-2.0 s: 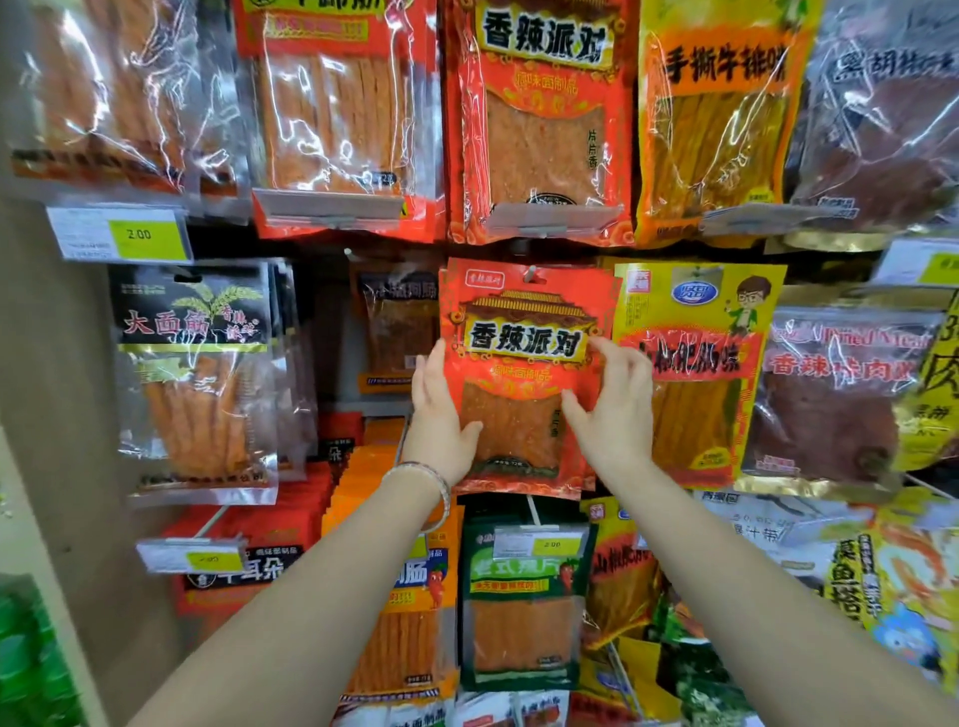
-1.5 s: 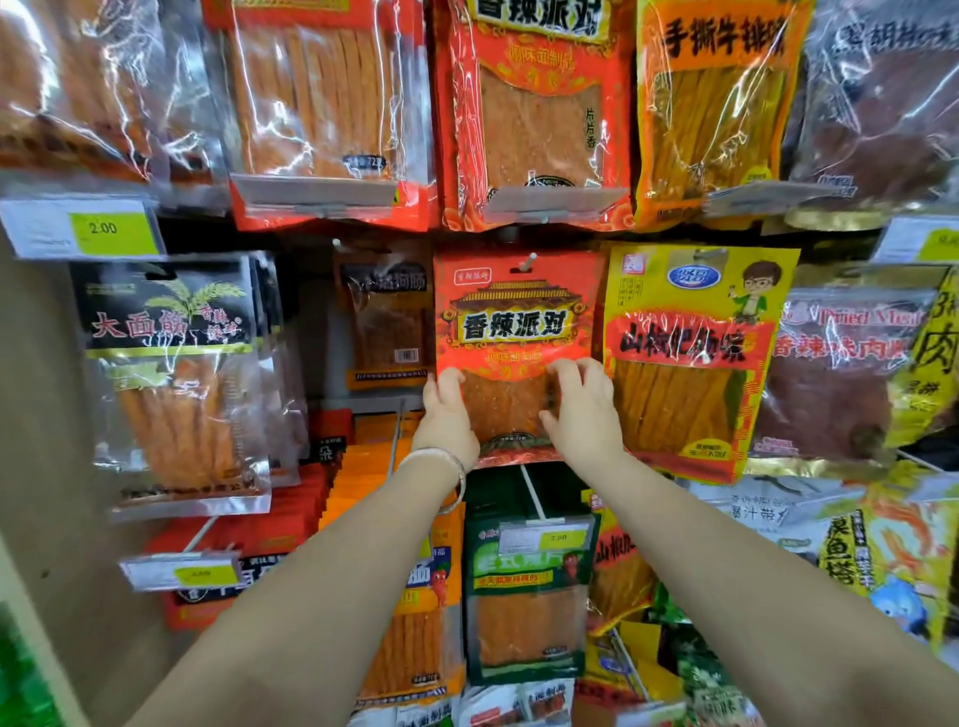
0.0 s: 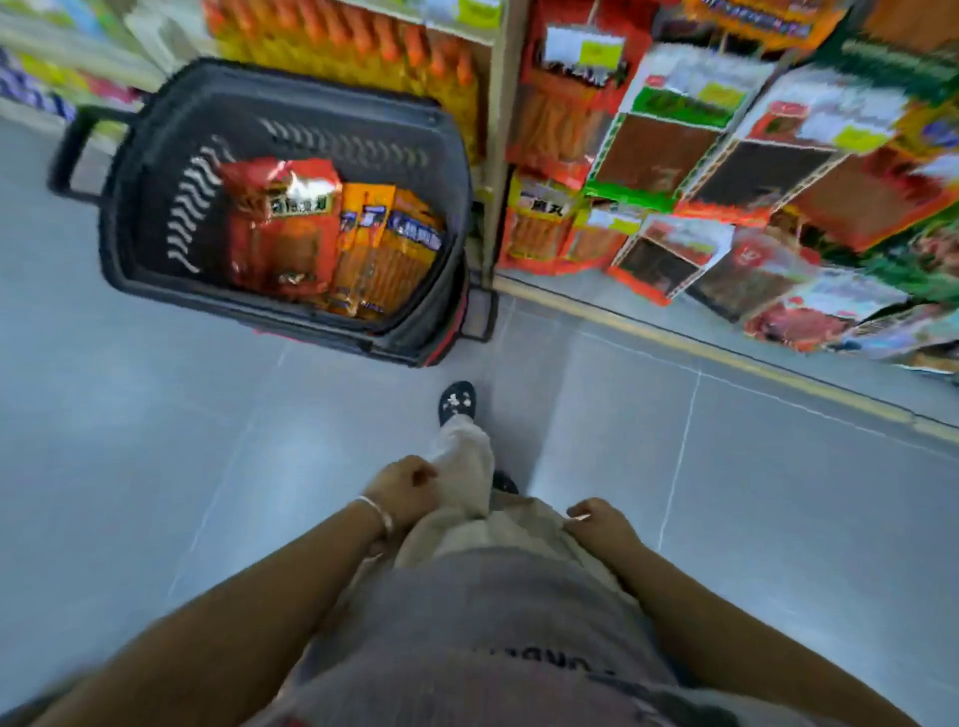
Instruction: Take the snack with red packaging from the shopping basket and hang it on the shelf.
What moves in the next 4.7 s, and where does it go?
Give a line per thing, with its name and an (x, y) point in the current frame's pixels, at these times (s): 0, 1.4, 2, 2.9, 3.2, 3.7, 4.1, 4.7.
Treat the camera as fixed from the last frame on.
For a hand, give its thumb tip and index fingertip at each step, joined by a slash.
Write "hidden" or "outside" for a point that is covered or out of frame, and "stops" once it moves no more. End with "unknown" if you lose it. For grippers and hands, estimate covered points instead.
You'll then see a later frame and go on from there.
red snack packet: (292, 228) (292, 228) (298, 223) (183, 202) (175, 195) (171, 193) (155, 176) (176, 198)
red snack packet: (240, 225) (240, 225) (240, 225) (240, 225) (276, 215) (298, 216) (318, 199) (305, 278)
left hand: (434, 489)/(435, 477) (206, 234)/(213, 236) (223, 250)/(231, 252) (167, 197)/(153, 205) (168, 198)/(151, 200) (166, 194)/(151, 201) (124, 162)/(142, 184) (127, 162)/(166, 181)
right hand: (564, 523)/(570, 524) (307, 243)/(329, 244) (312, 243)/(333, 242) (308, 226)/(314, 229) (300, 230)/(313, 239) (319, 251)/(343, 244) (353, 230)/(360, 249) (396, 295)/(414, 285)

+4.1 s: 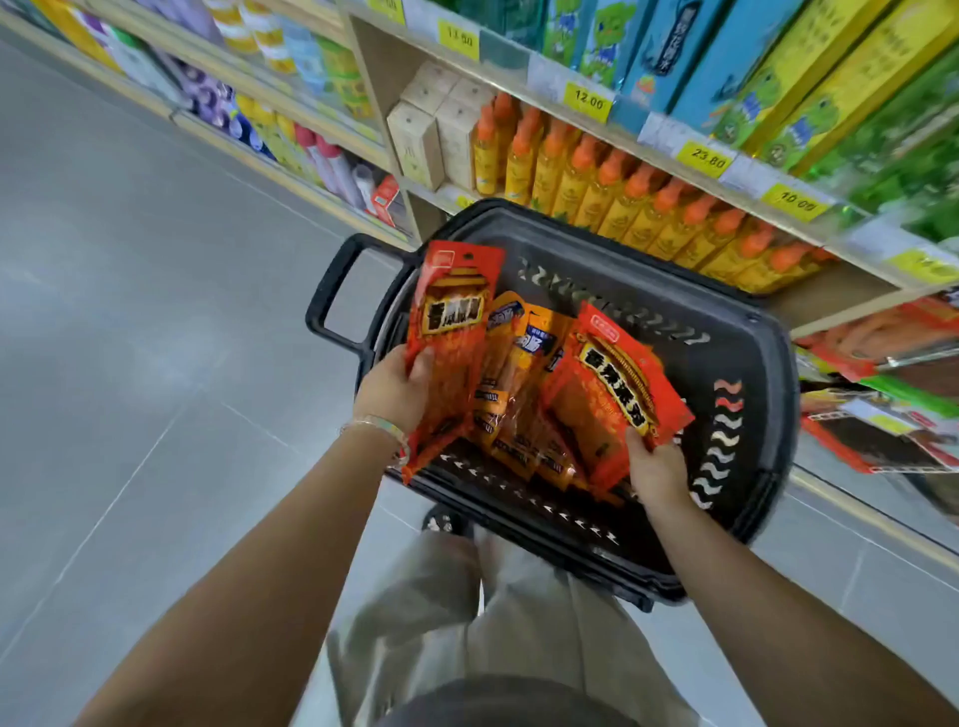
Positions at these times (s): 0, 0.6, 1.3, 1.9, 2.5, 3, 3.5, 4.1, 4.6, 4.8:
red snack packet: (447, 352) (601, 571) hidden hidden hidden hidden hidden hidden hidden hidden
red snack packet: (611, 397) outside hidden hidden hidden hidden hidden hidden hidden hidden
left hand: (427, 344)/(426, 353) (582, 520)/(578, 497) unknown
right hand: (629, 426)/(624, 440) outside unknown

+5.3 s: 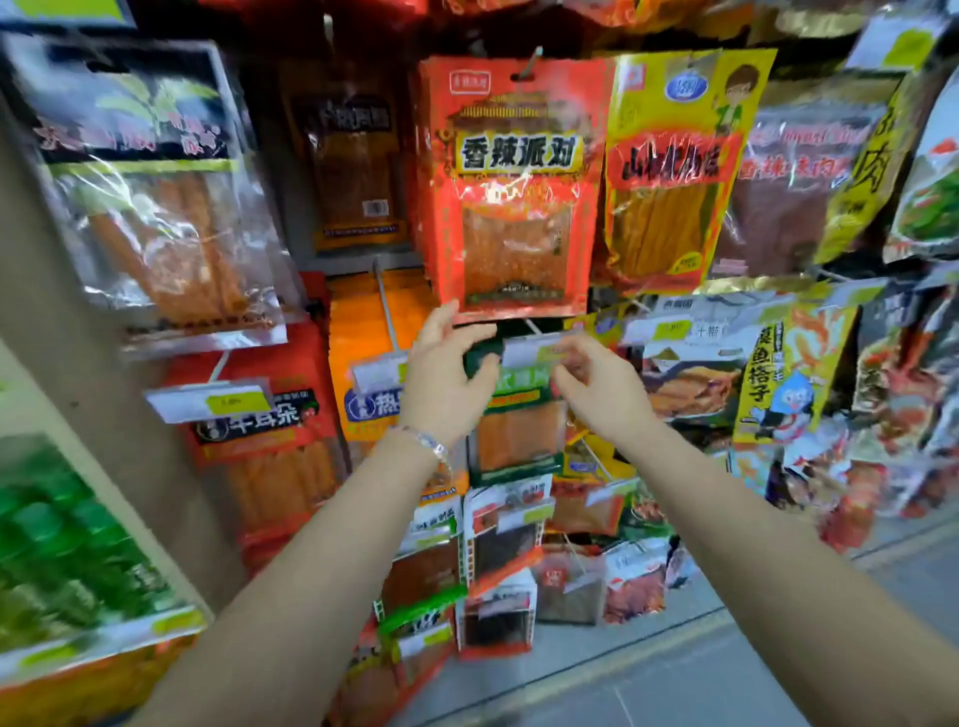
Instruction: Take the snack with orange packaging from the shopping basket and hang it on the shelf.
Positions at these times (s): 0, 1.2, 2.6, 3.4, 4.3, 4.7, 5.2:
left hand: (493, 355)/(494, 329) outside outside outside outside outside outside
right hand: (553, 366)/(549, 351) outside outside outside outside outside outside

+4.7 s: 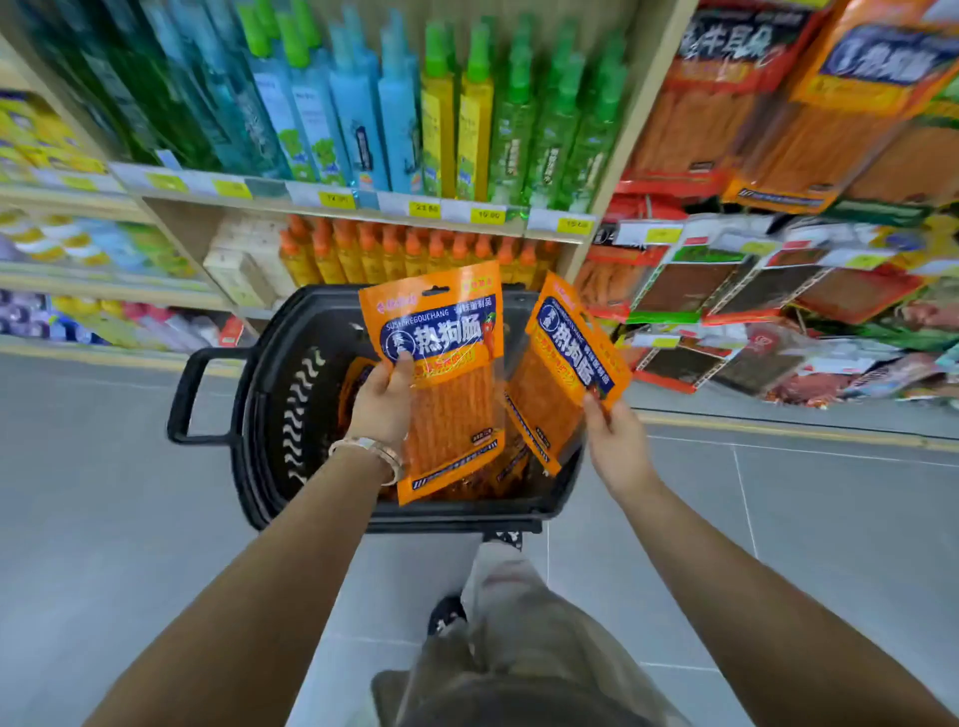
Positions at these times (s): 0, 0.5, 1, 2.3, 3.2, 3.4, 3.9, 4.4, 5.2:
orange snack packet: (444, 379) (709, 192) outside outside outside outside outside outside outside
orange snack packet: (560, 372) (933, 287) outside outside outside outside hidden hidden hidden
left hand: (403, 348)/(416, 367) (709, 90)/(671, 104) outside outside outside outside outside outside outside
right hand: (585, 396)/(573, 402) outside outside outside outside outside outside outside outside

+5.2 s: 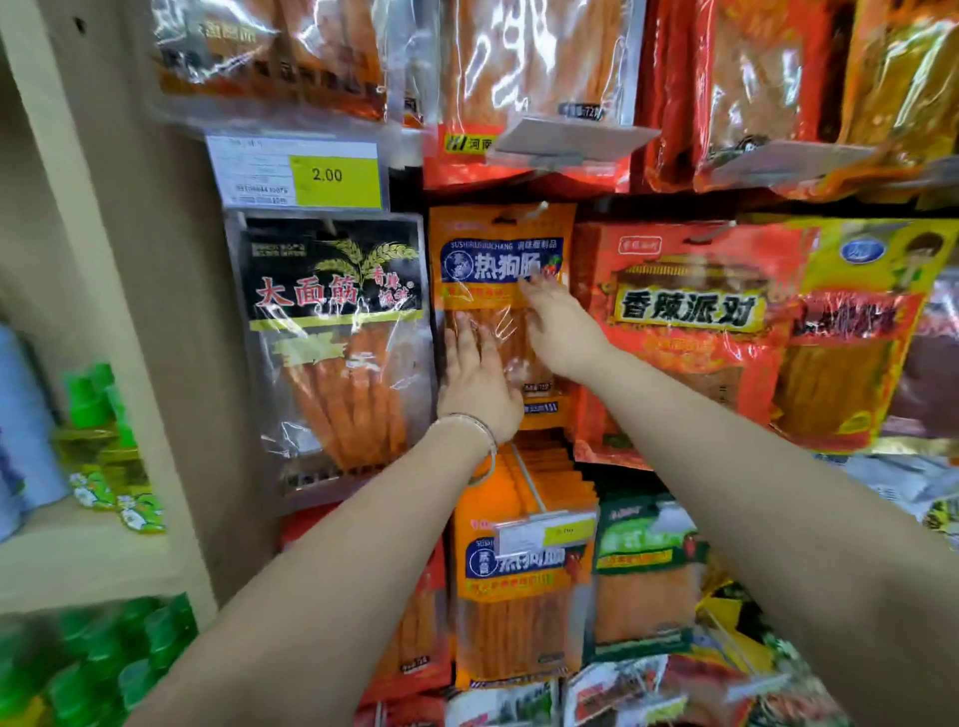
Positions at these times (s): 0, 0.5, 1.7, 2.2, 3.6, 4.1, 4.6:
left hand: (506, 383)/(478, 321) (509, 416)/(502, 369) outside outside outside outside outside
right hand: (535, 314)/(524, 278) (547, 338)/(540, 320) outside outside outside outside outside

